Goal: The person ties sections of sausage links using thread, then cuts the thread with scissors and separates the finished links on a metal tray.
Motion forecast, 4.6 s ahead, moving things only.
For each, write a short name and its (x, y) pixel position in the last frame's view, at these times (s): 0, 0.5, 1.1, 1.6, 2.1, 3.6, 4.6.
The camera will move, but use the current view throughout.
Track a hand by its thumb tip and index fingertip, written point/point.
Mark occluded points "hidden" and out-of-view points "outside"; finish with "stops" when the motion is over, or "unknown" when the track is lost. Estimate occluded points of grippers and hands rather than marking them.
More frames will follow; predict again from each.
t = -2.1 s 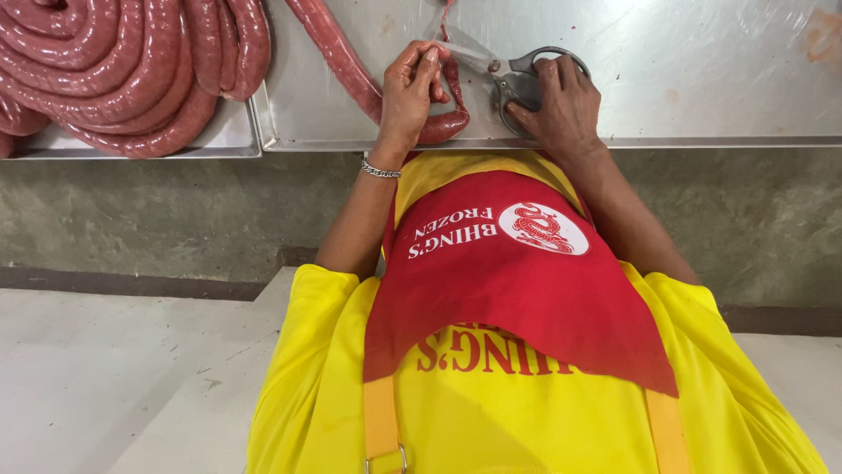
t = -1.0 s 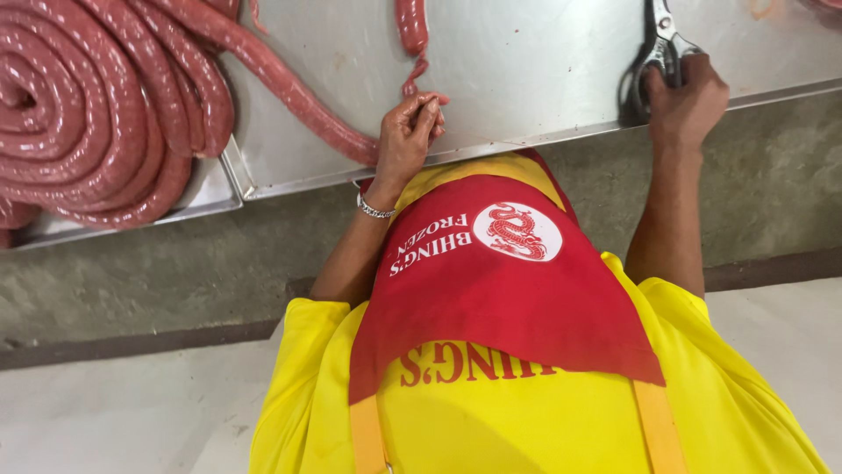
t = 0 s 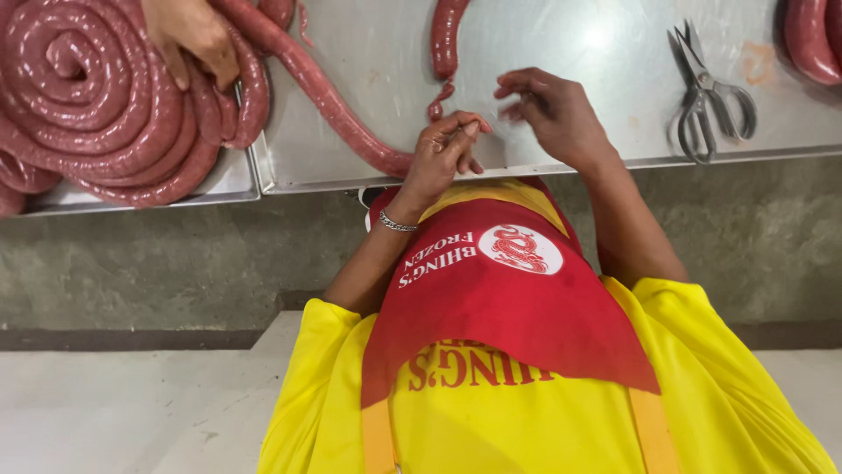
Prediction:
long red sausage with twisted casing: (362, 142) (370, 146) (357, 140) (372, 152) (377, 122) (319, 181) (356, 160)
thin white thread: (497, 116) (498, 124) (540, 109) (518, 145) (497, 179) stops
left hand: (477, 129)/(488, 130) (467, 115)/(478, 115) (452, 138)/(459, 123) (359, 153)/(366, 132) (441, 125)/(413, 104) (327, 193)/(318, 179) (329, 178)/(309, 174)
right hand: (515, 104)/(492, 82) (529, 127)/(527, 127) (606, 36)/outside unknown

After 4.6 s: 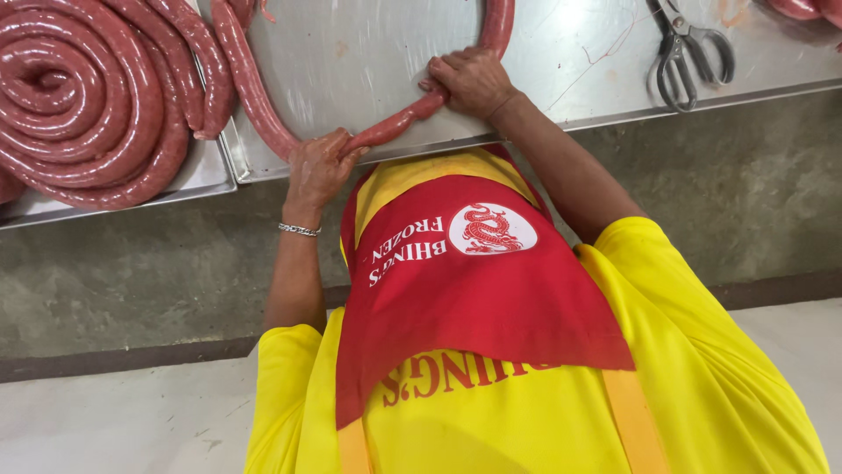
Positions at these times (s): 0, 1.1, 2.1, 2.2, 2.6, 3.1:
long red sausage with twisted casing: (392, 126) (392, 111) (357, 164) (359, 164) (367, 160) (380, 157)
left hand: (366, 149)/(344, 147) (360, 162)/(326, 137) (341, 174)/(327, 170) (341, 176)/(325, 173) (330, 177)/(310, 174) (336, 180)/(316, 175)

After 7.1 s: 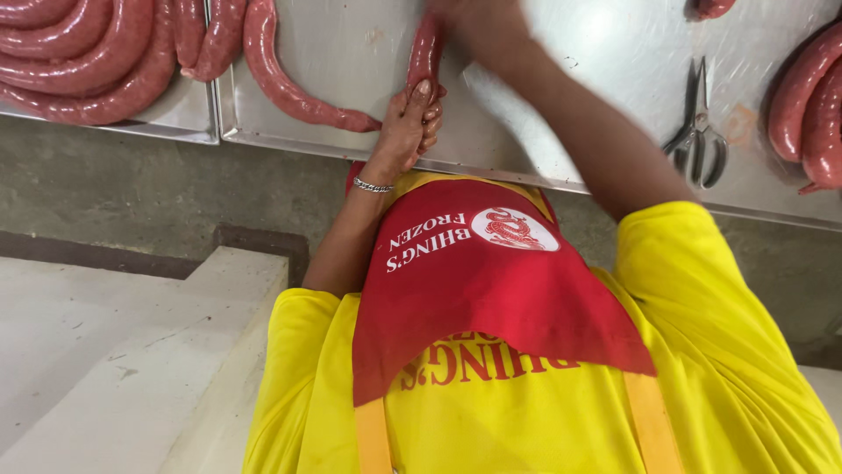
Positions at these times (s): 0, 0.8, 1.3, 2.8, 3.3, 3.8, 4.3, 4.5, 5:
long red sausage with twisted casing: (424, 63) (418, 54) (386, 43) (407, 54) (413, 46) (412, 44) (430, 44) (435, 48) (432, 39)
thin white thread: hidden hidden (717, 177) (710, 184) (648, 149) (553, 153) (607, 210) (688, 226) (711, 167)
left hand: (425, 82)/(434, 101) (410, 67)/(420, 99) (375, 55)/(392, 87) (406, 83)/(411, 101) (412, 82)/(415, 97) (411, 80)/(414, 95) (424, 80)/(427, 95) (432, 91)/(434, 106) (428, 87)/(434, 106)
right hand: (448, 54)/(403, 25) (621, 101)/(608, 110) (699, 168)/(702, 167) (425, 64)/(376, 26) (667, 175)/(685, 150) (476, 119)/(482, 90) (651, 238)/(644, 233) (613, 231)/(616, 245) (719, 100)/(748, 66)

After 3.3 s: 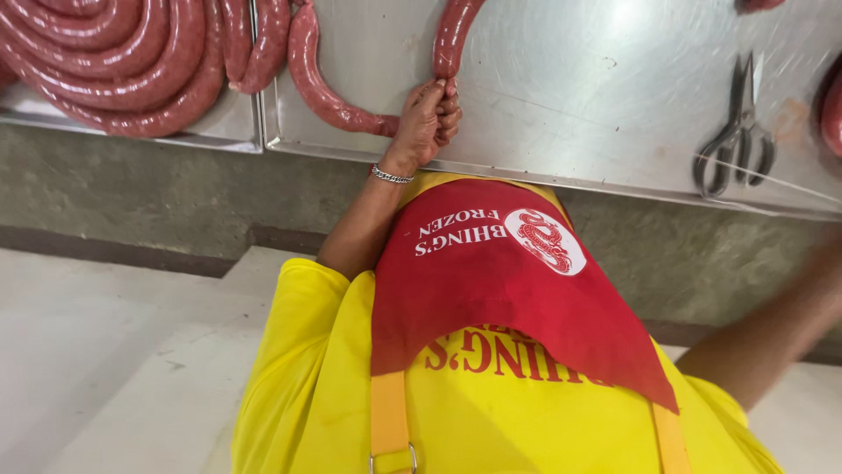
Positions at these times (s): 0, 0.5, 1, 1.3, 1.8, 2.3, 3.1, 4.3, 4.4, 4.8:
grey-handled scissors: (741, 129) (741, 129) (741, 129) (741, 129) (741, 129) (741, 129) (741, 129) (738, 142) (717, 147) (528, 144)
long red sausage with twisted casing: (450, 46) (450, 44) (467, 44) (472, 49) (470, 39) (459, 50) (436, 22) (426, 22) (427, 24) (434, 27)
thin white thread: (684, 154) (588, 156) (638, 215) (722, 234) (749, 175) (793, 196) (643, 211) (473, 113) (458, 106) (463, 132)
left hand: (447, 82)/(450, 97) (446, 80)/(449, 95) (459, 81)/(461, 95) (467, 91)/(468, 106) (463, 87)/(469, 106) (456, 89)/(461, 107) (429, 59)/(433, 76) (412, 52)/(427, 55) (414, 55)/(428, 49) (427, 84)/(437, 100)
right hand: (703, 181)/(724, 156) (510, 120)/(518, 91) (684, 245)/(677, 240) (642, 236)/(646, 251) (761, 106)/(793, 72) (480, 33)/outside (717, 275)/(713, 286) (717, 179)/(736, 169) (701, 172)/(707, 156) (551, 166)/(518, 144)

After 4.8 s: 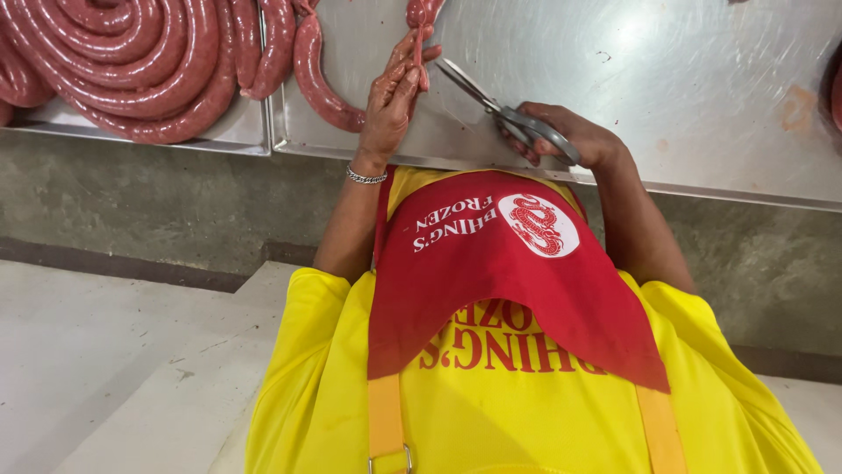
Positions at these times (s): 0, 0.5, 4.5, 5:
grey-handled scissors: (507, 116) (454, 86) (671, 65) (671, 65)
long red sausage with twisted casing: (422, 13) (425, 17) outside outside
thin white thread: (454, 118) hidden (532, 110) (526, 100)
left hand: (416, 70)/(427, 86) (412, 75)/(426, 66) outside (491, 115)/(496, 119)
right hand: (540, 150)/(511, 132) (475, 116)/(469, 109) (540, 107)/(534, 112) (566, 92)/(565, 101)

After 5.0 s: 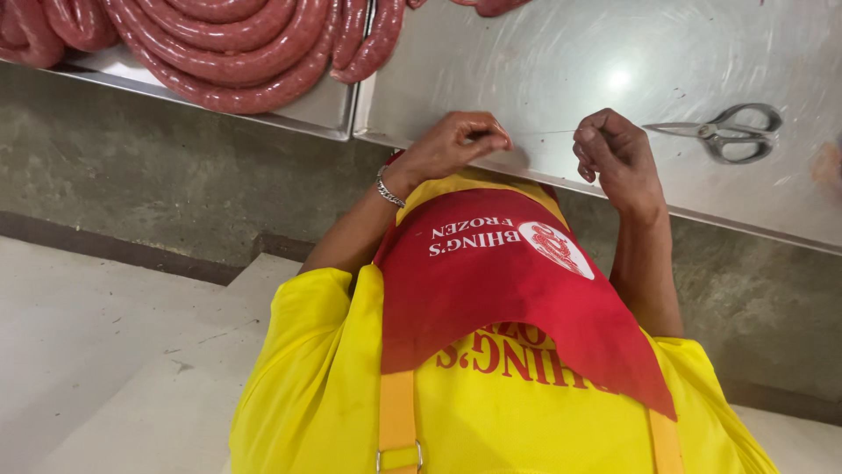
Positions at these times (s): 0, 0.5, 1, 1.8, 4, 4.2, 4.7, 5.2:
thin white thread: (542, 132) (530, 133) (518, 134) (620, 101) (591, 128) (575, 128) hidden hidden
coiled red sausage: hidden hidden hidden hidden (275, 13) (393, 82) (427, 104) (394, 104)
left hand: (506, 141)/(509, 146) (554, 120)/(569, 123) (519, 122)/(525, 119) (520, 137)/(519, 131) (438, 26)/outside (467, 126)/(516, 109) (437, 132)/(461, 102) (469, 156)/(472, 125)
right hand: (581, 131)/(578, 139) (550, 138)/(534, 120) (511, 139)/(514, 127) (646, 109)/(658, 68) (603, 145)/(668, 141) (585, 137)/(660, 136) unknown

